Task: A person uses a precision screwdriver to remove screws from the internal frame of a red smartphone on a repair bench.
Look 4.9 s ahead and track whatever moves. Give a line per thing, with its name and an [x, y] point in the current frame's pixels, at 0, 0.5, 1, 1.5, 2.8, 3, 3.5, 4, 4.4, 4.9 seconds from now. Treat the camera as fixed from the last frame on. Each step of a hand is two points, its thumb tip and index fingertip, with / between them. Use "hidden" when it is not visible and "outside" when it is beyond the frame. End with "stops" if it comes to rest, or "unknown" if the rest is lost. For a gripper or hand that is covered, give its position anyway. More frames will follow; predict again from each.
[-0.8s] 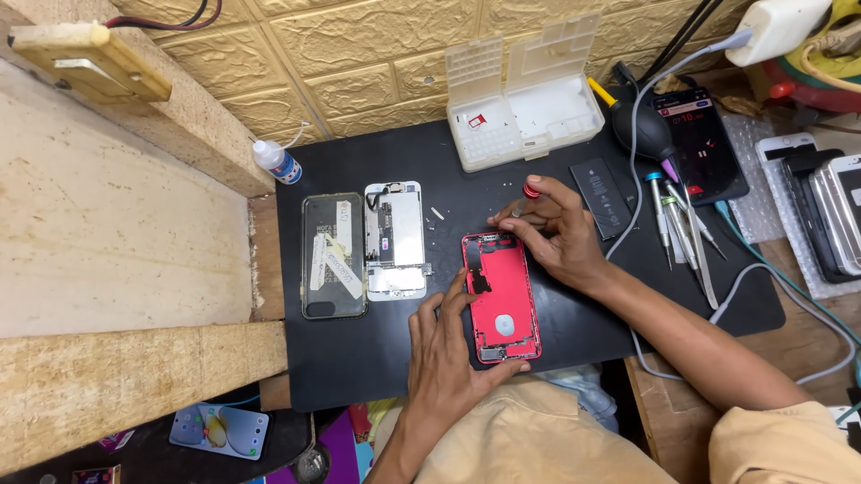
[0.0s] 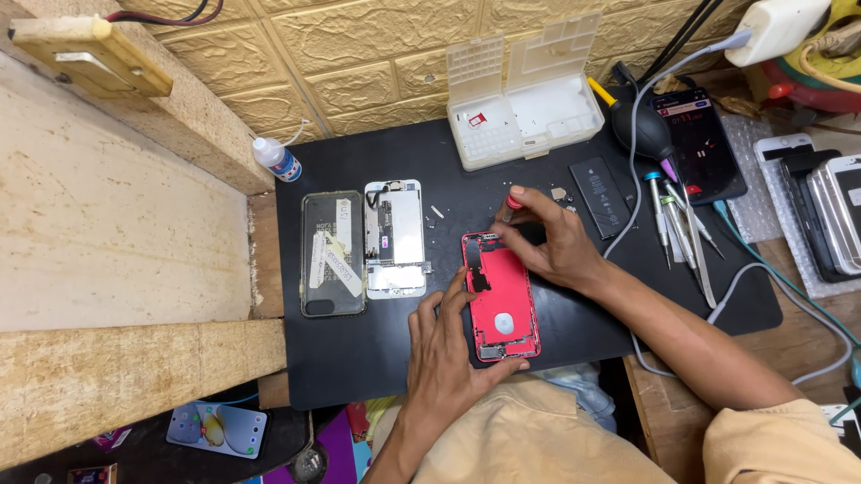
precision screwdriver with red cap: [507, 212] [514, 206] [515, 205] [527, 195] [520, 205] [510, 214] [502, 213] stops
right hand: [499, 231]/[517, 191] [511, 223]/[522, 183] [500, 231]/[524, 179] [512, 220]/[545, 166] [507, 225]/[536, 181] [499, 230]/[521, 194] [499, 232]/[508, 192] [495, 228]/[498, 186] stops

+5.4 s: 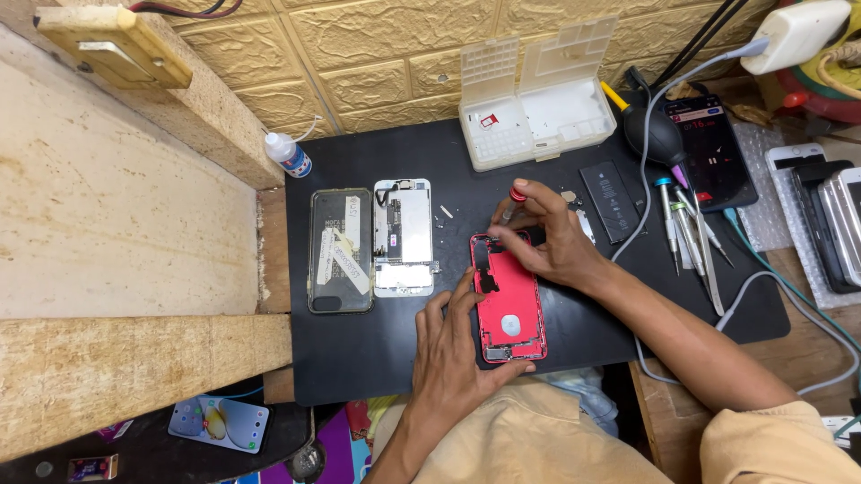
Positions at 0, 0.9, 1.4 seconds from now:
precision screwdriver with red cap: [510, 210] [514, 204] [524, 194]
right hand: [496, 233]/[516, 185] [509, 220]/[521, 181] [514, 213]/[538, 170]

